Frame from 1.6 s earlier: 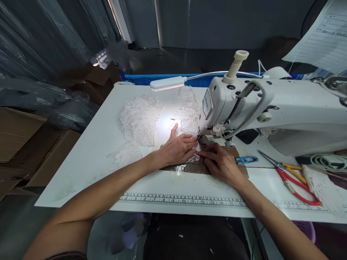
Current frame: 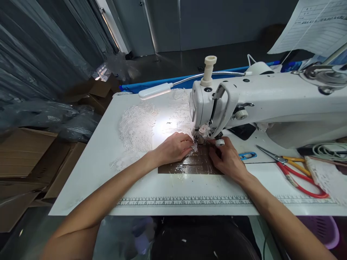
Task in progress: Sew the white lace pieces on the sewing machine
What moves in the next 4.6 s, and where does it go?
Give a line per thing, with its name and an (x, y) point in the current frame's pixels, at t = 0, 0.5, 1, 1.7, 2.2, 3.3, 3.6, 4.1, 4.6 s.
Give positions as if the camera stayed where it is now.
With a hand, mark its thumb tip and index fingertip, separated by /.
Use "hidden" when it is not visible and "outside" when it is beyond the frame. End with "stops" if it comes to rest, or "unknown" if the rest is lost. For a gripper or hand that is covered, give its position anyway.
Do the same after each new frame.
blue thread snips: (244, 156) (244, 156) (244, 156) (235, 158) hidden hidden hidden hidden (235, 148)
left hand: (192, 149)/(194, 148) (195, 145)/(195, 147) (192, 154)/(191, 154) (193, 151)/(196, 147) (194, 146)/(191, 139) (193, 146)/(194, 134) (193, 151)/(194, 138) (190, 148)/(191, 146) (195, 147)/(195, 147)
right hand: (212, 149)/(207, 147) (212, 151)/(206, 148) (217, 150)/(210, 147) (231, 162)/(231, 159) (202, 148)/(205, 151) (196, 144)/(199, 145) (196, 156)/(200, 156) (219, 150)/(217, 152) (210, 146)/(208, 148)

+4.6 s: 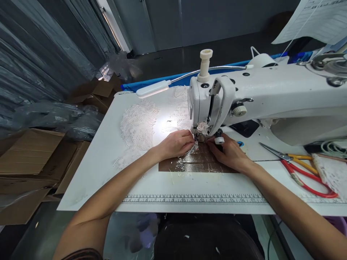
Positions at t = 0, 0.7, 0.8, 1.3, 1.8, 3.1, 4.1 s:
right hand: (211, 144)/(208, 145) (208, 148)/(200, 143) (206, 148)/(197, 142) (208, 147)/(199, 140) (210, 147)/(201, 143) (203, 152)/(197, 146) (216, 142)/(214, 142)

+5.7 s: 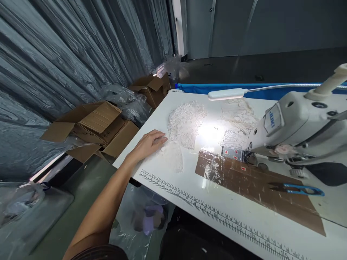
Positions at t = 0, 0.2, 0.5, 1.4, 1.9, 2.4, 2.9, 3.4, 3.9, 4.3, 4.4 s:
white lace piece: (169, 157) (168, 156) (167, 159) (234, 196) (235, 183) (242, 201) (230, 187) (228, 164) (227, 160) stops
left hand: (166, 140)/(167, 137) (169, 144)/(167, 142) (170, 145)/(168, 145) (232, 179)/(231, 171) (246, 177)/(251, 177) (246, 187)/(240, 186) (240, 169)/(230, 173) (243, 164)/(234, 148) (236, 183)/(232, 180) (236, 180)/(226, 177) (235, 181)/(224, 177)

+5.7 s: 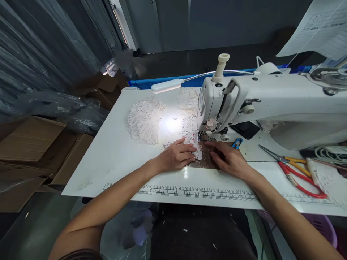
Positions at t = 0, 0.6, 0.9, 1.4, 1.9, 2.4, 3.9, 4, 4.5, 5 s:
white lace piece: (187, 144) (188, 144) (188, 143) (187, 143) (187, 143) (186, 143) (187, 143) (187, 143) (188, 143) (188, 137)
left hand: (194, 161)/(196, 160) (194, 156)/(193, 155) (194, 157)/(194, 158) (195, 157)/(195, 157) (195, 157)/(194, 157) (195, 158)/(195, 156) (195, 158)/(193, 149) (196, 159)/(194, 148) (197, 161)/(197, 146) (198, 150)/(197, 142)
right hand: (212, 154)/(205, 145) (210, 163)/(197, 158) (210, 163)/(198, 158) (210, 164)/(198, 160) (210, 164)/(198, 158) (210, 164)/(198, 157) (209, 163)/(198, 156) (209, 163)/(198, 157) (209, 163)/(198, 155) (208, 160)/(198, 152)

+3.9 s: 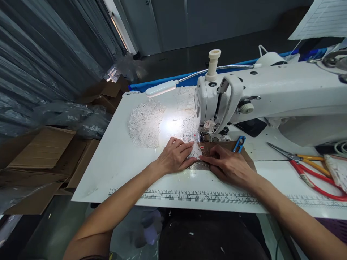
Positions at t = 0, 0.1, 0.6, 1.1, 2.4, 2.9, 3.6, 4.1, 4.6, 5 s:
white lace piece: (188, 145) (188, 145) (189, 145) (189, 138) (189, 134) (190, 133) (189, 133) (189, 130) stops
left hand: (197, 161)/(195, 151) (198, 162)/(196, 150) (199, 163)/(198, 147) (199, 152)/(198, 143) (198, 151)/(200, 142) (198, 151)/(202, 145) (197, 149)/(201, 146) (198, 145)/(199, 141) (199, 145)/(197, 137) (197, 143)/(199, 144)
right hand: (212, 165)/(200, 158) (212, 165)/(200, 159) (211, 164)/(200, 157) (211, 161)/(200, 154) (209, 160)/(200, 153) (209, 160)/(200, 153) (209, 159)/(200, 152) (208, 153)/(201, 146) (217, 148)/(210, 144) (216, 145)/(211, 144)

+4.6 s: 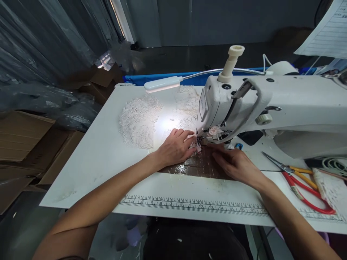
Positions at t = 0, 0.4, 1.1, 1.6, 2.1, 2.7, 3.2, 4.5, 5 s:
blue thread snips: (237, 148) (237, 148) (239, 153) (228, 156) hidden hidden hidden (236, 148) (236, 148)
left hand: (196, 150)/(194, 141) (195, 148)/(196, 149) (195, 152)/(197, 150) (196, 152)/(201, 154) (196, 145)/(194, 136) (192, 143)/(194, 132) (192, 144)/(194, 133) (194, 149)/(195, 150) (195, 149)/(195, 150)
right hand: (216, 155)/(208, 149) (214, 151)/(209, 149) (226, 151)/(216, 147) (237, 163)/(226, 153) (209, 148)/(214, 151) (203, 146)/(208, 147) (200, 145)/(205, 146) (213, 151)/(208, 148) (208, 156)/(199, 149)

